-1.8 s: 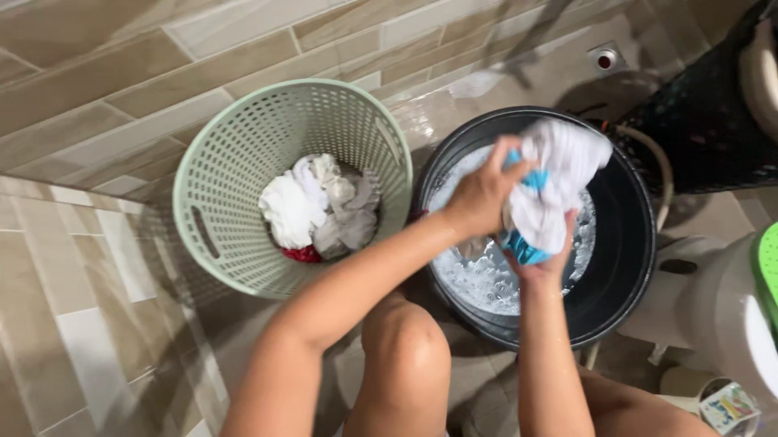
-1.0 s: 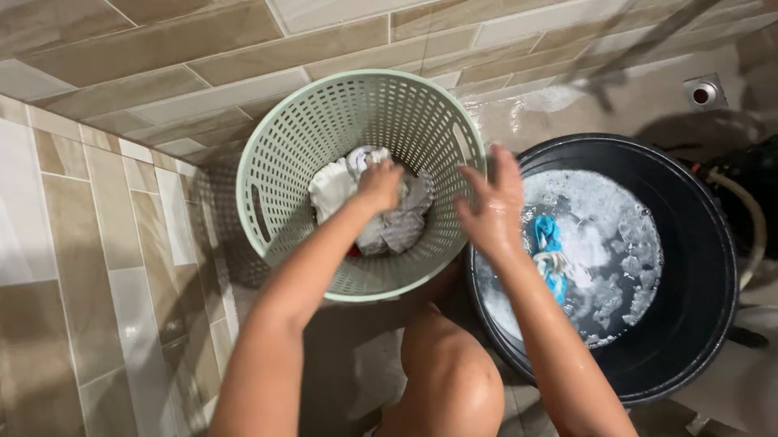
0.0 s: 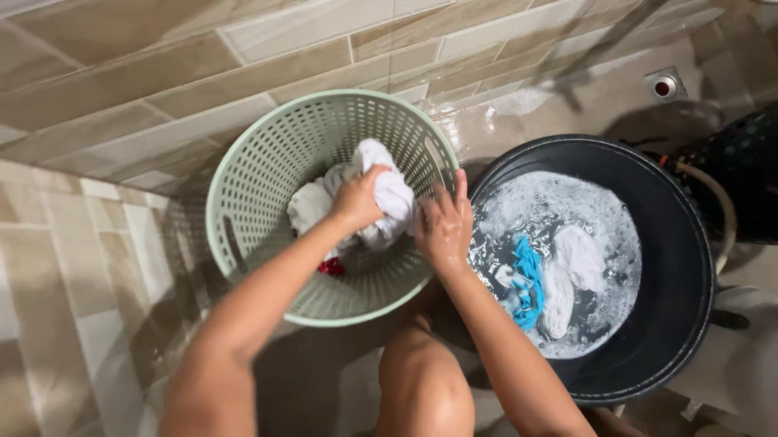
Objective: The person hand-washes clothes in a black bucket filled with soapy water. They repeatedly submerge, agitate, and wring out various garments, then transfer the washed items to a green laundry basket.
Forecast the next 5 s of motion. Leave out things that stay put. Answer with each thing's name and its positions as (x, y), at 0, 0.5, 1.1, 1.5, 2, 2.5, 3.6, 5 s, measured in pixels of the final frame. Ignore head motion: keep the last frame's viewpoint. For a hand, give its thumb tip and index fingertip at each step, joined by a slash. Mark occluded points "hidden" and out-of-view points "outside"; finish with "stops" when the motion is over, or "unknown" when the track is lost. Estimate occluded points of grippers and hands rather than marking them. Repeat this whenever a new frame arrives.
pale green laundry basket: (334, 206) (324, 205) (324, 205) (339, 205) (336, 206) (337, 203) (292, 202) (332, 217)
grey and white clothes bundle: (381, 194) (595, 213) (531, 249) stops
cream white clothes bundle: (314, 204) (314, 204) (314, 204) (335, 205) (335, 206) (352, 179) (588, 274) (576, 281)
red and white clothes bundle: (331, 265) (331, 265) (331, 265) (331, 265) (331, 265) (331, 265) (331, 265) (333, 233)
left hand: (382, 206)/(387, 175) (570, 237)/(599, 169) (527, 202)/(544, 183) (375, 192)/(347, 158) (345, 201)/(342, 172) (339, 187)/(342, 160) (562, 279)/(574, 248) (343, 232)/(348, 221)
right hand: (422, 211)/(425, 196) (581, 228)/(557, 201) (558, 237)/(569, 223) (413, 214)/(408, 205) (409, 217)/(412, 215) (408, 213)/(416, 216) (630, 291)/(633, 275) (403, 218)/(404, 214)

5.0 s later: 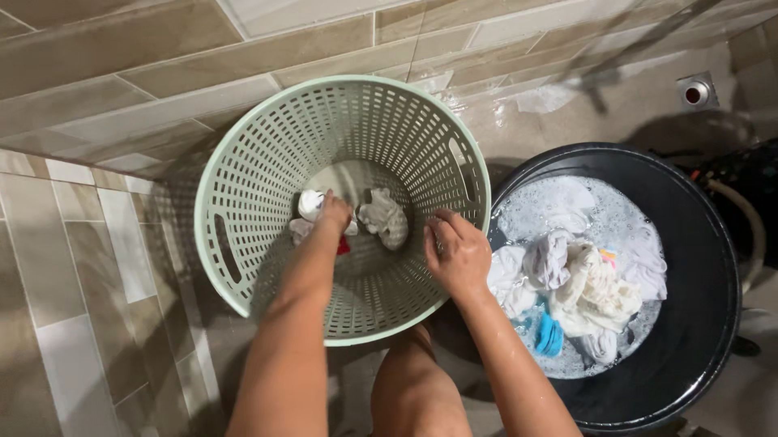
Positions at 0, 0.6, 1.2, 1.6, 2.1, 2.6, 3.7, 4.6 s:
pale green laundry basket: (343, 210) (333, 204) (310, 193) stops
cream white clothes bundle: (592, 291) (592, 291) (592, 291) (570, 310) (538, 267) (529, 285) (540, 325) (540, 325)
red and white clothes bundle: (340, 225) (384, 235) (667, 351) (564, 296) (555, 229) stops
small white garment: hidden hidden hidden (608, 273) (608, 273) (608, 273) (612, 287) (602, 296)
left hand: (349, 220)/(355, 209) (395, 242)/(401, 219) (601, 343)/(652, 290) (556, 316)/(587, 271) (542, 282)/(555, 250) (522, 281)/(534, 261) (587, 281)/(592, 266) (585, 255)/(595, 270)
right hand: (428, 226)/(430, 222) (427, 230)/(431, 226) (661, 319)/(632, 259) (617, 320)/(631, 308) (554, 277)/(572, 263) (536, 295)/(550, 278) (616, 322)/(626, 308) (651, 299)/(651, 295)

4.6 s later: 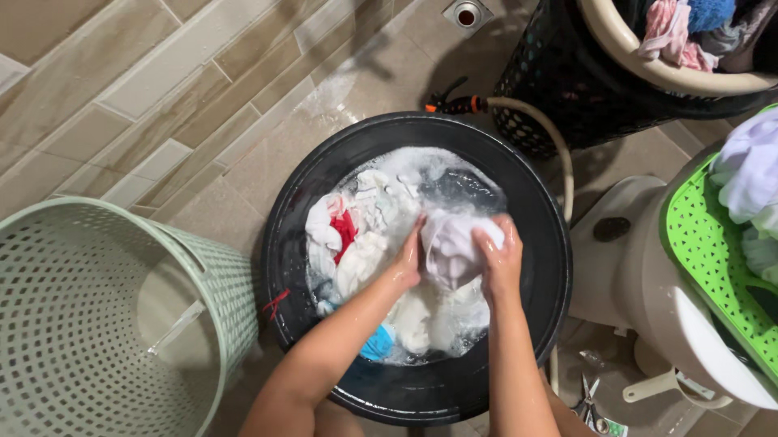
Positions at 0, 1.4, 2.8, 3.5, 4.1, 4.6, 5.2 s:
small white garment: (456, 245) (413, 236) (425, 234) (419, 210) (414, 236) (450, 262) (497, 261)
left hand: (420, 217)/(443, 223) (401, 253)/(398, 229) (418, 204)/(437, 208) (408, 239)/(399, 208) (381, 224)/(386, 211) (377, 238)/(391, 218) (447, 253)/(440, 239)
right hand: (470, 235)/(475, 228) (417, 249)/(421, 238) (392, 258)/(409, 263) (438, 214)/(444, 201) (459, 244)/(456, 231) (517, 277)/(530, 245) (573, 262)/(575, 254)

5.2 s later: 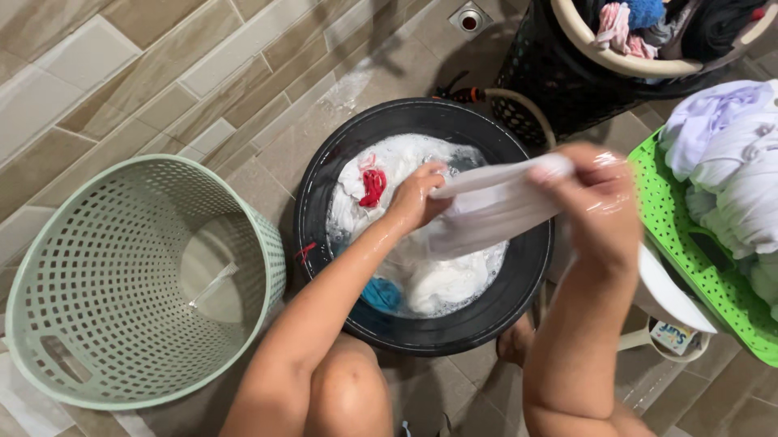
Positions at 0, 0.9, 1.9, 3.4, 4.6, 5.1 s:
small white garment: (492, 204) (431, 218) (426, 229) (470, 210) (455, 229) (661, 164)
left hand: (451, 200)/(446, 189) (430, 238)/(419, 211) (406, 247)/(411, 223) (464, 164)/(475, 151) (477, 192)/(461, 183) (592, 243)/(612, 225)
right hand: (541, 173)/(543, 169) (473, 222)/(467, 215) (446, 231)/(445, 211) (504, 211)/(479, 189) (462, 265)/(450, 248) (661, 160)/(703, 138)

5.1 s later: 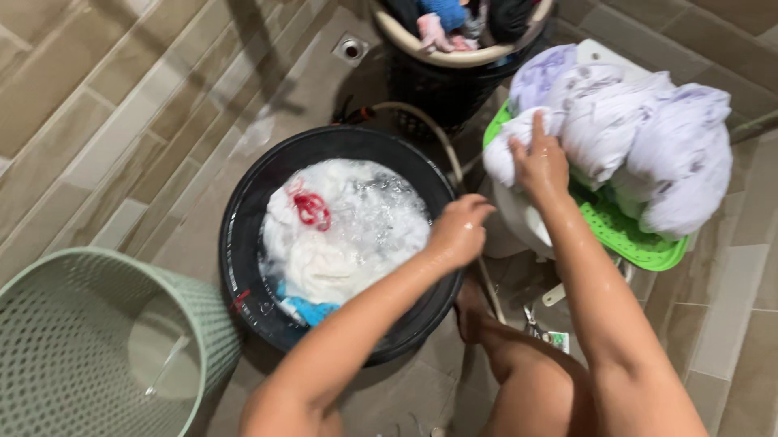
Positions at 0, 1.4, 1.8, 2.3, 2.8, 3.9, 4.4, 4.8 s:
small white garment: hidden (357, 238) (355, 252) (427, 212) (378, 216) (364, 267) (438, 196) (561, 153)
left hand: (479, 227)/(490, 207) (344, 280)/(347, 271) (345, 273)/(347, 246) (371, 228)/(374, 212) (342, 199)/(367, 193) (389, 254)/(400, 255) (436, 152)/(422, 153) (514, 206)/(535, 184)
right hand: (512, 141)/(538, 115) (353, 231)/(351, 224) (367, 249)/(369, 234) (430, 184)/(434, 166) (391, 206)/(378, 207) (340, 306)/(337, 300) (445, 242)/(448, 211) (540, 173)/(562, 161)

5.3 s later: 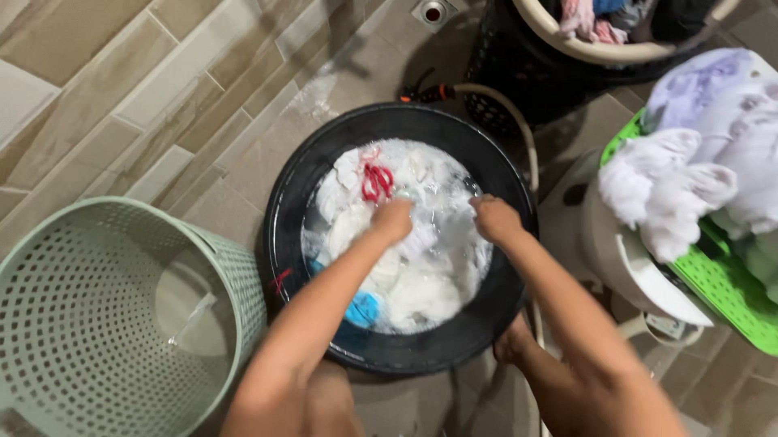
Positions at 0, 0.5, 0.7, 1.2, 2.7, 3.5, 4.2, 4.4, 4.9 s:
white garment with dark print: (438, 231) (411, 238) (429, 234) (552, 263) (426, 217) (538, 202) (712, 156) (671, 182) (671, 182)
left hand: (406, 218)/(416, 206) (382, 258)/(380, 251) (422, 268)/(420, 222) (438, 236)/(452, 209) (442, 189)/(448, 206) (504, 181)/(518, 188) (506, 229)/(516, 201) (415, 224)/(416, 213) (384, 259)/(383, 247)
right hand: (478, 214)/(477, 208) (429, 242)/(432, 234) (429, 233)/(440, 225) (636, 264)/(664, 242) (410, 247)/(415, 246) (581, 197)/(592, 188) (627, 137)/(647, 106) (483, 190)/(473, 172) (431, 227)/(428, 224)

